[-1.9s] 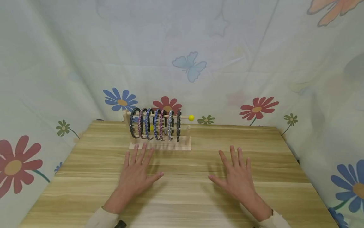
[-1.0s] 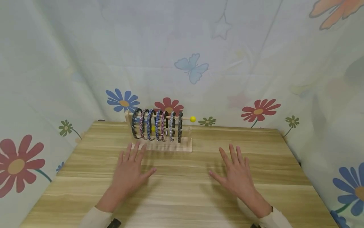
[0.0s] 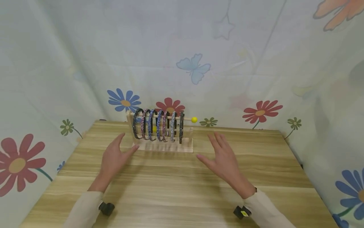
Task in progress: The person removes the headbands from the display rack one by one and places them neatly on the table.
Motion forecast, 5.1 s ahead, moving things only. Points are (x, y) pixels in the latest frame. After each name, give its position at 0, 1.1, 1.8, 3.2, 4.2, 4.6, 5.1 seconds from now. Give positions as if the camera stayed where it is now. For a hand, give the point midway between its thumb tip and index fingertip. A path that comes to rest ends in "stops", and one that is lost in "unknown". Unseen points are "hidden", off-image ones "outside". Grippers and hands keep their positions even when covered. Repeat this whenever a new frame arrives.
black toothed headband: (181, 127) (181, 127) (181, 127) (183, 127) (186, 122) (187, 120) (190, 117)
right hand: (199, 144) (182, 142) (178, 139) (178, 138) (181, 134) (182, 133) (185, 131)

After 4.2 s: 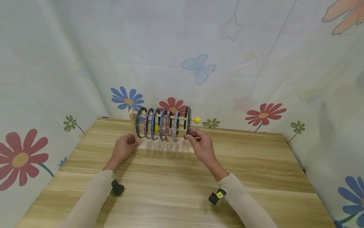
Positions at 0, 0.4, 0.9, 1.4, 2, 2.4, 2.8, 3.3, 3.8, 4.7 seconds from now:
black toothed headband: (188, 122) (189, 120) (193, 117) (200, 115) (218, 116) (232, 116) (246, 119) (259, 125) (268, 130) (274, 140)
right hand: (183, 134) (185, 133) (187, 131) (194, 129) (210, 128) (221, 128) (231, 128) (242, 129) (248, 131) (256, 140)

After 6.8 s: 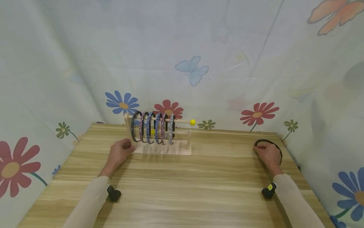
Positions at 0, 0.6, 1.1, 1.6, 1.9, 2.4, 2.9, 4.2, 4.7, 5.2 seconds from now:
silver rhinestone headband: (172, 129) (172, 129) (172, 129) (172, 129) (172, 129) (172, 129) (172, 129) (172, 128) (174, 126) (178, 124)
right hand: (250, 146) (245, 135) (228, 129) (208, 130) (196, 132) (181, 134) (172, 137) (167, 139) (171, 138) (174, 136)

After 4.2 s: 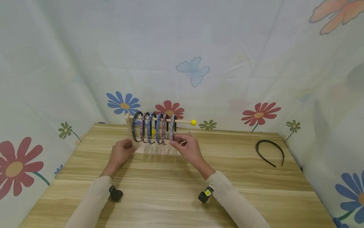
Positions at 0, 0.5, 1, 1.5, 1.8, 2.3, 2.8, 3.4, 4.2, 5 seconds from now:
silver rhinestone headband: (173, 129) (175, 127) (179, 125) (181, 122) (183, 120) (187, 118) (195, 118) (208, 116) (223, 125) (237, 134)
right hand: (167, 139) (171, 138) (174, 136) (177, 133) (178, 132) (182, 130) (190, 128) (200, 127) (211, 128) (220, 132)

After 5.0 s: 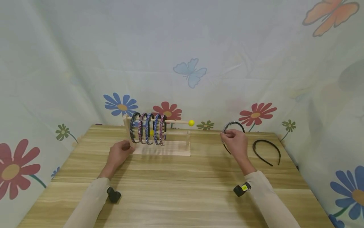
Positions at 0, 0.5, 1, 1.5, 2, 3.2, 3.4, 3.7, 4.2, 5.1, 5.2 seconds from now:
silver rhinestone headband: (234, 134) (239, 138) (241, 143) (240, 145) (239, 145) (237, 148) stops
right hand: (218, 132) (223, 136) (224, 139) (224, 141) (223, 141) (220, 143) (221, 143) (222, 139) (214, 132) (184, 133) (180, 134)

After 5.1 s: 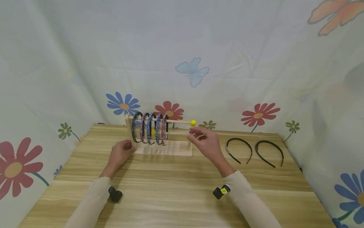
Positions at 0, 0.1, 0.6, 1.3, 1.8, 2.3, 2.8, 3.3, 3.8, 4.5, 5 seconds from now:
pink rhinestone headband: (164, 130) (164, 130) (164, 130) (164, 130) (164, 128) (165, 127) (171, 126) (178, 123) (182, 121) (190, 118) (197, 118)
right hand: (185, 133) (182, 134) (168, 136) (160, 138) (159, 138) (162, 138) (168, 135) (175, 133) (179, 132) (185, 130) (189, 129)

